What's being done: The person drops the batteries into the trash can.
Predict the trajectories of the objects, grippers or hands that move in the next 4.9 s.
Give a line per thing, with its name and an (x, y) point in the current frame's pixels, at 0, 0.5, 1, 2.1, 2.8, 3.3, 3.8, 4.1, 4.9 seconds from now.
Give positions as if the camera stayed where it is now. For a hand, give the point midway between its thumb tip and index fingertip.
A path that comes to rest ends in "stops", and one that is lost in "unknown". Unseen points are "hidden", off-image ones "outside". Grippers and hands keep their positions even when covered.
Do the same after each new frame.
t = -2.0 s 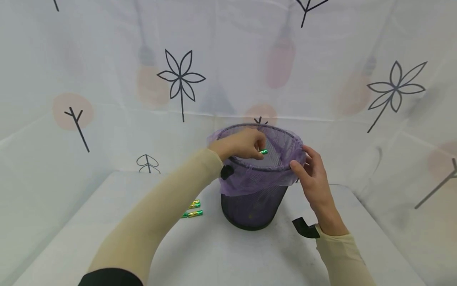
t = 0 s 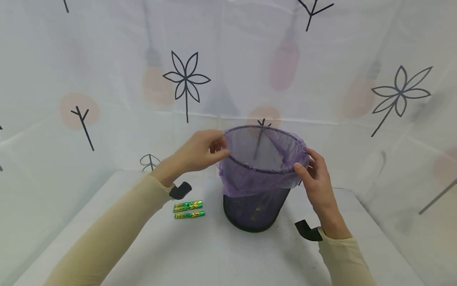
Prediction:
left hand: (232, 152) (213, 175) (206, 195) (207, 215) (207, 218) (208, 220) (208, 220) (208, 220) (213, 215)

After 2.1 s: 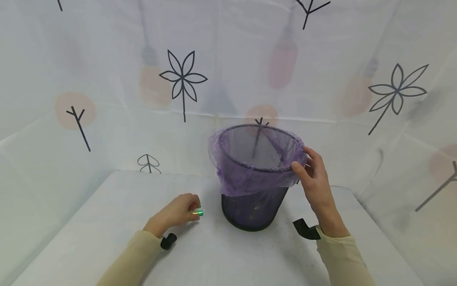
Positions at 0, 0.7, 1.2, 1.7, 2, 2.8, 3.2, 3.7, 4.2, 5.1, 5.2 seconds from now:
green and gold battery: (197, 213) (198, 213) (199, 216) (199, 215) (199, 216) (204, 211) (210, 211) (226, 185) (240, 153) (259, 146) (258, 145)
left hand: (205, 214) (206, 218) (206, 219) (206, 220) (207, 220) (211, 215) (216, 216) (231, 190) (245, 159) (265, 150) (264, 150)

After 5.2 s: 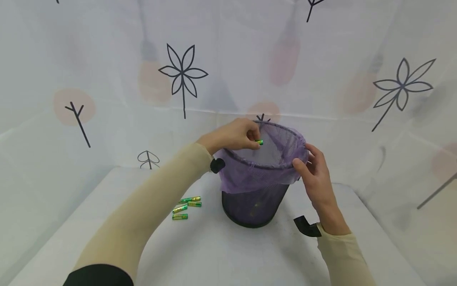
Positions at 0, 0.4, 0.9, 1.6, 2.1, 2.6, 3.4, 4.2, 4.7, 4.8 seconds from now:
left hand: (265, 147) (265, 146) (266, 149) (266, 149) (266, 138) (241, 146) (207, 199) (191, 217) (190, 221) (190, 221)

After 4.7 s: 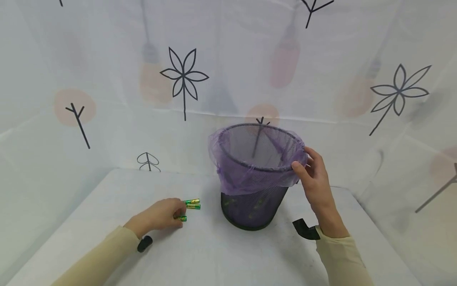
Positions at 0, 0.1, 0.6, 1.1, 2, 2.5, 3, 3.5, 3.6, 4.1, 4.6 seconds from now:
green and gold battery: (181, 218) (181, 218) (182, 221) (183, 222) (183, 221) (190, 180) (206, 137) (242, 136) (248, 138) (261, 146) (261, 154)
left hand: (190, 223) (190, 223) (190, 226) (191, 226) (191, 223) (198, 183) (212, 141) (249, 140) (255, 141) (268, 149) (268, 156)

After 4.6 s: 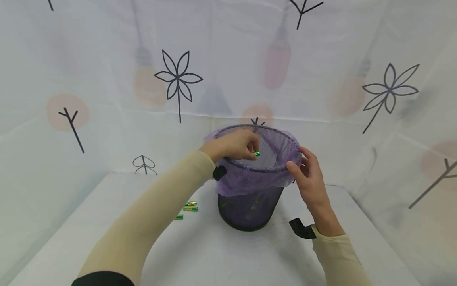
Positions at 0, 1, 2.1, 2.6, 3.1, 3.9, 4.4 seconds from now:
left hand: (263, 156) (263, 158) (221, 149) (204, 181) (195, 204) (187, 219) (186, 225)

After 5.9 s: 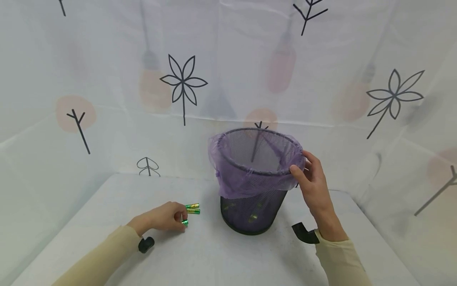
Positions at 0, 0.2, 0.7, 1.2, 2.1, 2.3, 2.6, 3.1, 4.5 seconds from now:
green and gold battery: (184, 222) (185, 218) (185, 193) (195, 151) (253, 143) (261, 147) (264, 151) (264, 157) hidden
left hand: (191, 226) (192, 222) (193, 196) (203, 155) (260, 147) (268, 151) (272, 156) (272, 162) (267, 157)

